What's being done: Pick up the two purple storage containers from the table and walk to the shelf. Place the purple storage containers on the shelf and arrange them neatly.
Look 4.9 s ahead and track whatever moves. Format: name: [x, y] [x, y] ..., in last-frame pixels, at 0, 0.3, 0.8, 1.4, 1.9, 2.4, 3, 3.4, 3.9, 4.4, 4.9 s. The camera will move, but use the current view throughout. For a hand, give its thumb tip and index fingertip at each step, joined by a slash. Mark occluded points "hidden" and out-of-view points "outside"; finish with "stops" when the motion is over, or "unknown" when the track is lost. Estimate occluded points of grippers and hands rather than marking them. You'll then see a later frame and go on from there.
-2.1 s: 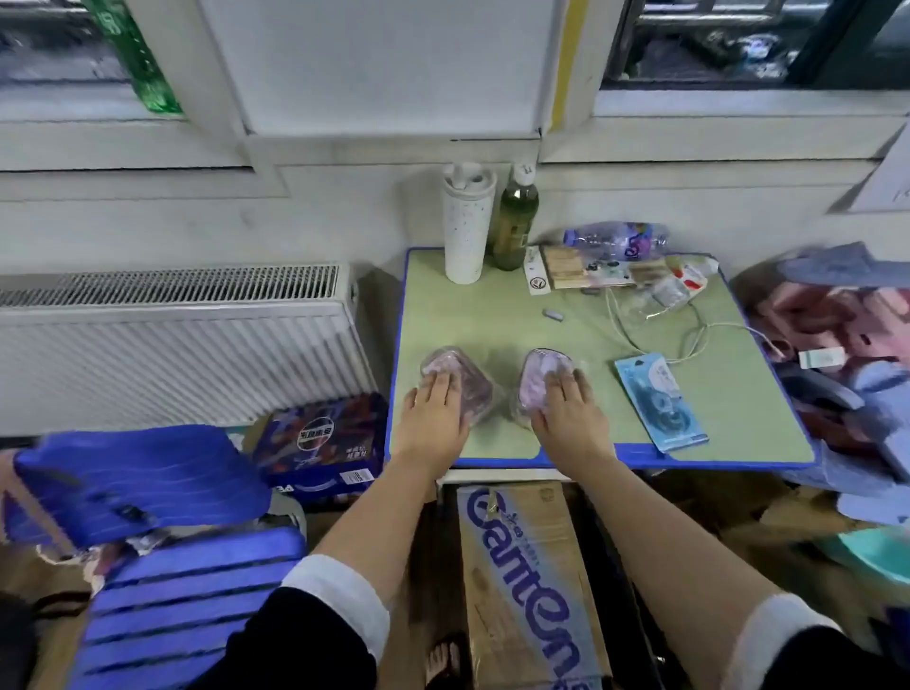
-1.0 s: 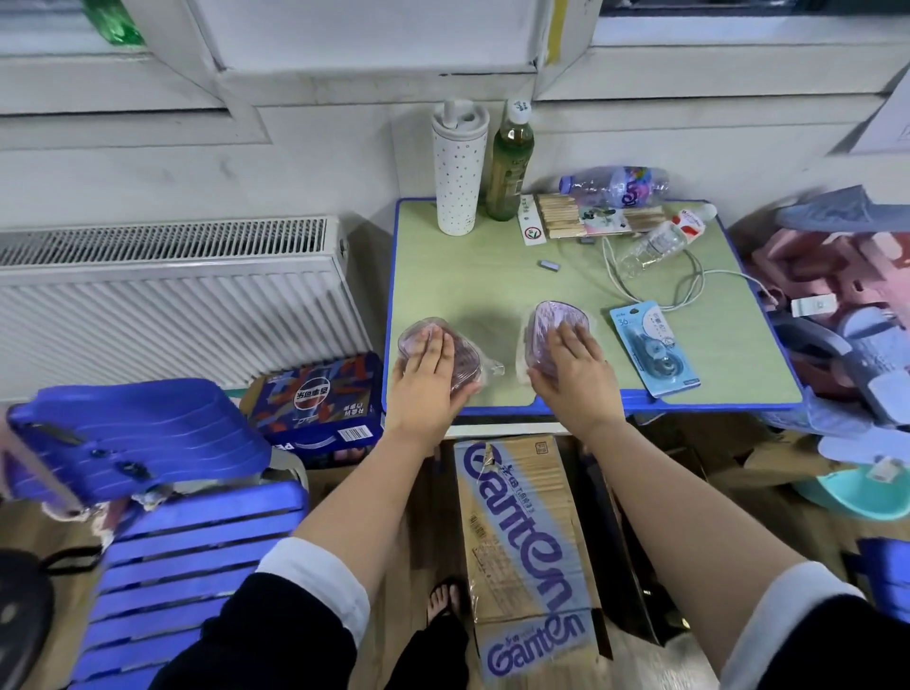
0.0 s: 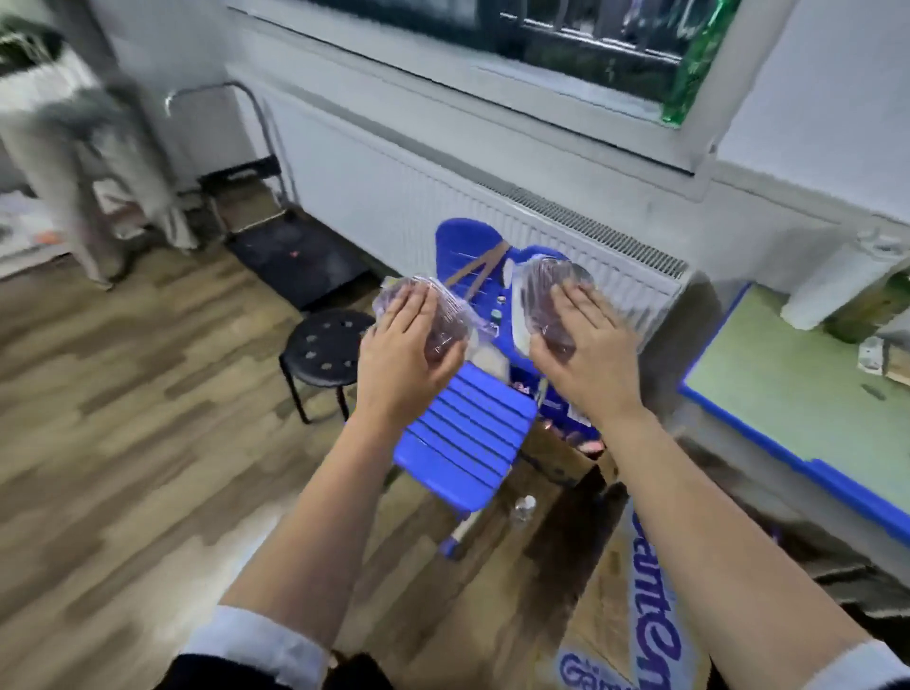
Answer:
purple-lidded container in plastic wrap: [431, 317] [115, 303] outside outside outside outside outside outside outside outside outside
purple-lidded container in plastic wrap: [549, 303] [252, 257] outside outside outside outside outside outside outside outside outside
left hand: [459, 341]/[430, 292] [139, 317]/[100, 282] outside outside outside outside outside outside outside outside outside
right hand: [537, 337]/[557, 294] [221, 289]/[238, 245] outside outside outside outside outside outside outside outside outside

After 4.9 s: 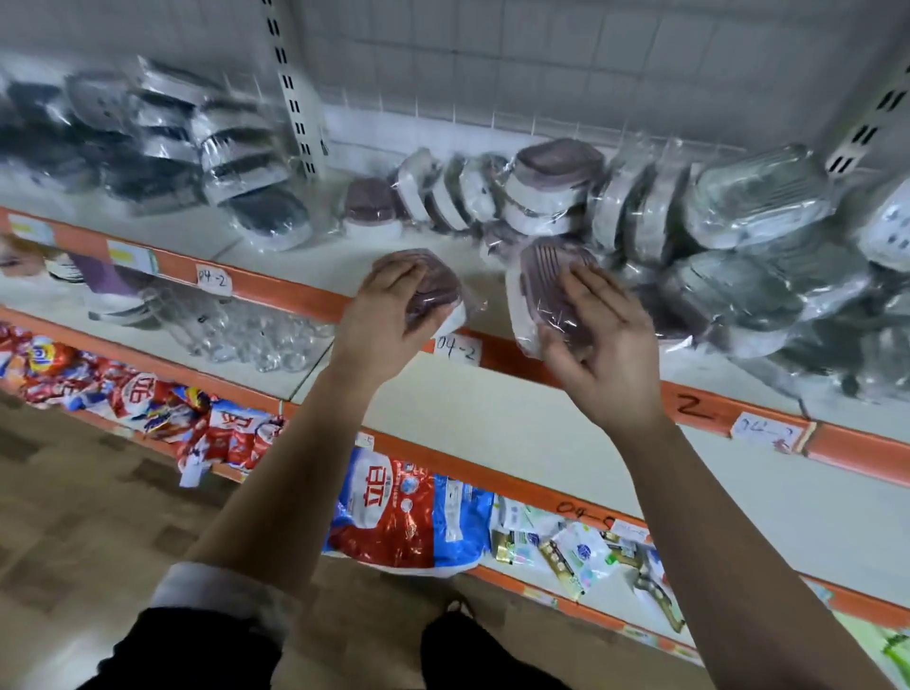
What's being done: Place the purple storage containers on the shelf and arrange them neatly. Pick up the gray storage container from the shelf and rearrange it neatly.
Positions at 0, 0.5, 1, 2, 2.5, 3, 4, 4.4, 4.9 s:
purple-lidded container in plastic wrap: [424, 289] [451, 259] [440, 273] stops
purple-lidded container in plastic wrap: [552, 293] [552, 252] [498, 240] [469, 238] stops
gray-lidded container in plastic wrap: [270, 216] [270, 216] [270, 216] [270, 216] [270, 216] [267, 213] [178, 223] [164, 210] [179, 231]
gray-lidded container in plastic wrap: [149, 185] [149, 185] [149, 185] [149, 185] [149, 185] [149, 185] [147, 186] [141, 187] [109, 194]
left hand: [445, 305]/[420, 272] [470, 280]/[450, 236] [422, 263]/[404, 237] [293, 228]/[286, 211] [177, 209]/[188, 195] [167, 209]/[184, 200] [128, 196]/[130, 177] [124, 188]/[133, 169] [90, 193]/[99, 181]
right hand: [545, 322]/[563, 273] [551, 276]/[563, 231] [498, 269]/[506, 221] [367, 193]/[374, 171] [252, 218]/[261, 201] [254, 234]/[269, 206] [152, 230]/[191, 216] [144, 223]/[172, 201] [157, 242]/[195, 226]

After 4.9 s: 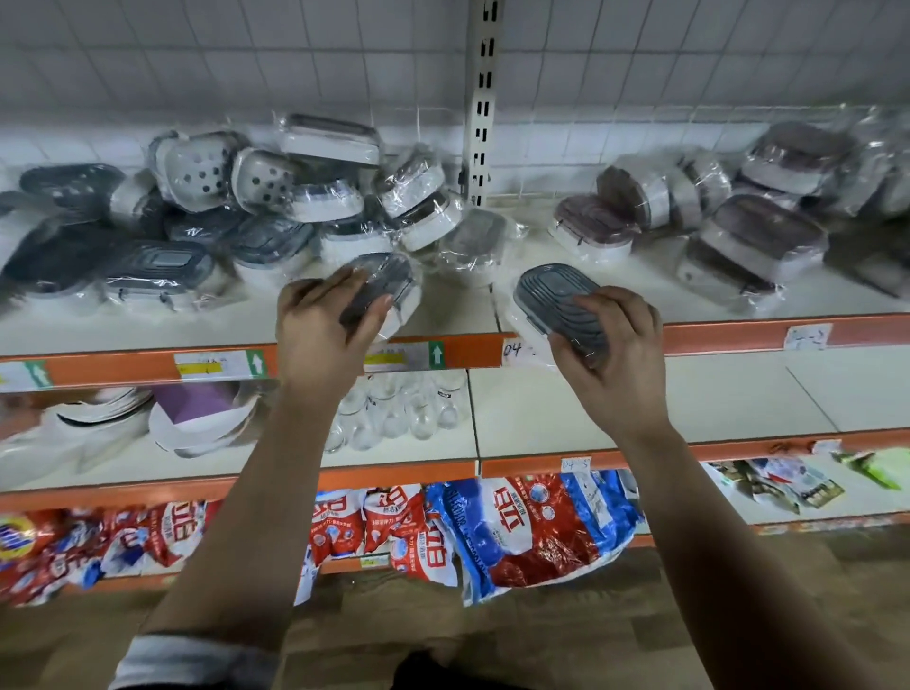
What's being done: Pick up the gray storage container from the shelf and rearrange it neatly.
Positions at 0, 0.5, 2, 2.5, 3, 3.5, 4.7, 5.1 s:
gray-lidded container in plastic wrap: [557, 310] [697, 405] [579, 417] [559, 371] stops
gray-lidded container in plastic wrap: [380, 292] [520, 378] [509, 373] stops
gray-lidded container in plastic wrap: [164, 273] [164, 273] hidden hidden hidden hidden [169, 270] [171, 291]
left hand: [382, 297]/[358, 279] [556, 409]/[507, 379] [516, 406]/[502, 384] [506, 423]/[498, 405] [514, 437]/[509, 418] [545, 462]/[531, 445] [196, 285]/[151, 252] [201, 291]/[153, 297]
right hand: [558, 331]/[576, 299] [710, 435]/[715, 396] [573, 429]/[583, 417] [549, 379]/[559, 369] [564, 405]/[568, 384] [615, 442]/[611, 424] [292, 275]/[292, 254] [270, 278]/[272, 255]

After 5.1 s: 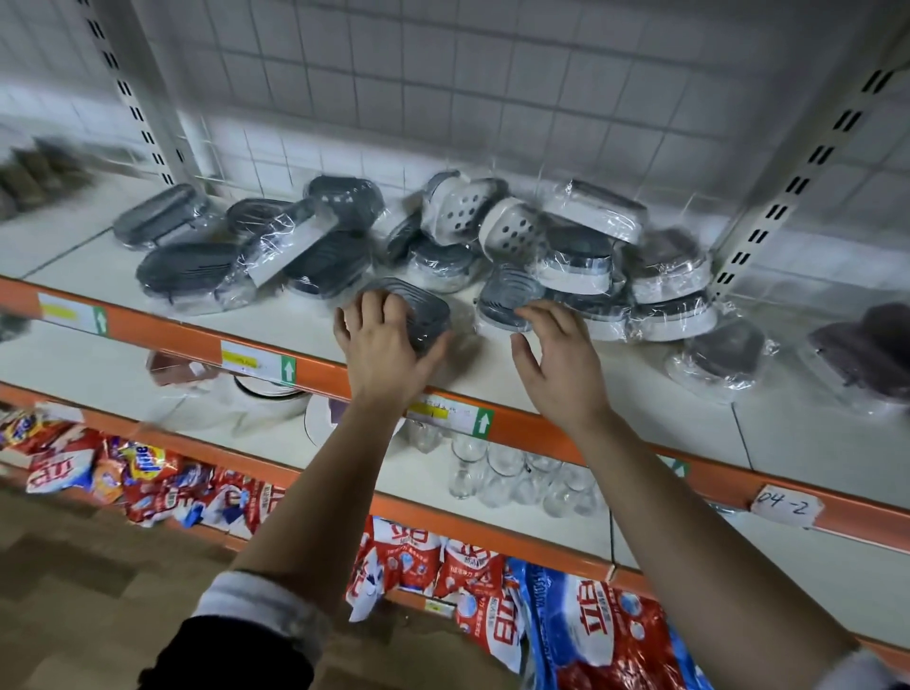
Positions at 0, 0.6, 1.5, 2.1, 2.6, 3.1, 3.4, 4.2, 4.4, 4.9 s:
gray-lidded container in plastic wrap: [405, 316] [399, 309] [437, 325] [708, 481] [812, 664] [692, 580] [668, 536] [663, 527] stops
gray-lidded container in plastic wrap: [509, 302] [513, 326] [571, 375] outside outside [799, 620] [772, 591] [738, 534] [730, 535] [730, 535]
left hand: [447, 331]/[397, 321] [430, 335]/[414, 303] [479, 352]/[439, 312] [808, 560]/[722, 474] outside/[825, 657] [753, 621]/[690, 569] [710, 571]/[674, 527] [682, 575]/[662, 533] [687, 583]/[670, 541] [753, 632]/[730, 576]
right hand: [519, 338]/[523, 314] [485, 358]/[513, 335] [569, 408]/[581, 371] [904, 609]/outside outside [795, 642]/[801, 615] [768, 613]/[778, 593] [731, 550]/[736, 530] [729, 558]/[730, 530] [813, 627]/[806, 597]

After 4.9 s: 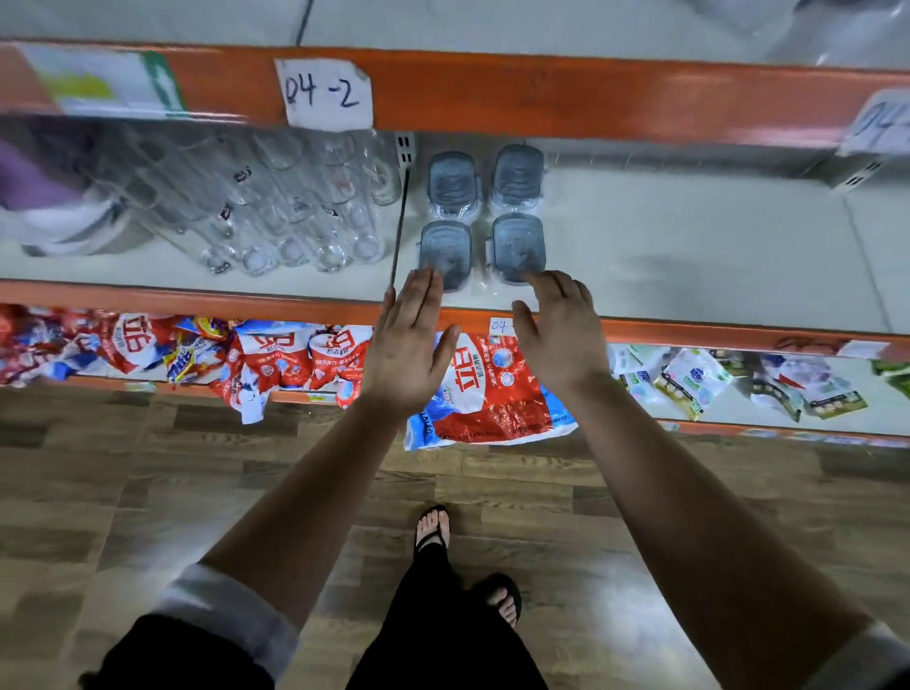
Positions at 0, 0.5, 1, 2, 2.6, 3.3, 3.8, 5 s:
gray-lidded container in plastic wrap: outside outside outside outside outside outside outside [595, 320]
gray-lidded container in plastic wrap: outside outside outside hidden hidden outside outside [411, 261]
left hand: [453, 322]/[434, 270] [350, 330]/[300, 237] outside outside outside outside outside [440, 317]/[402, 251]
right hand: [519, 302]/[529, 276] [480, 301]/[485, 245] outside outside outside outside outside [592, 361]/[614, 317]

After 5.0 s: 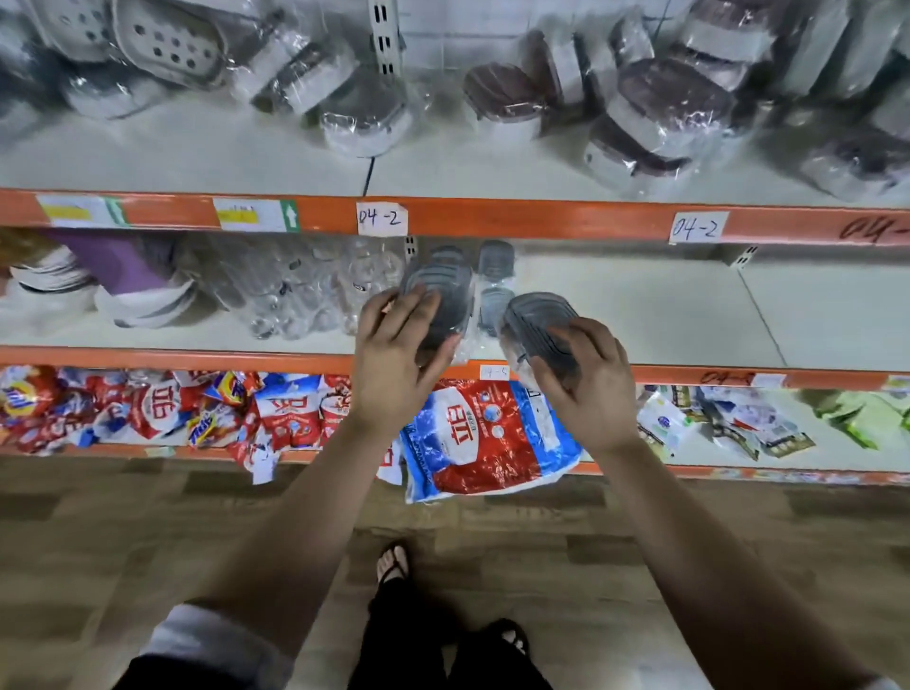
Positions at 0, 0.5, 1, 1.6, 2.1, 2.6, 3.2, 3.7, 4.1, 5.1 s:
gray-lidded container in plastic wrap: [542, 336] [509, 328] [502, 299] [503, 276] [493, 260] [492, 261] [492, 261] hidden hidden hidden
gray-lidded container in plastic wrap: [437, 300] [443, 308] [451, 266] [449, 264] [449, 264] [449, 264] hidden hidden hidden hidden
left hand: [453, 330]/[430, 297] [455, 332]/[438, 312] [466, 276]/[450, 257] [453, 305]/[441, 277] [457, 322]/[444, 295] [462, 331]/[452, 307] [349, 288]/[332, 254] [75, 150]/[63, 120] outside outside
right hand: [540, 356]/[554, 335] [504, 350]/[520, 340] [499, 322]/[515, 316] [498, 295]/[511, 288] [490, 277]/[498, 263] [501, 322]/[503, 307] [433, 263]/[429, 244] [192, 123]/[190, 103] [85, 99]/[83, 79] [51, 108]/[49, 92]

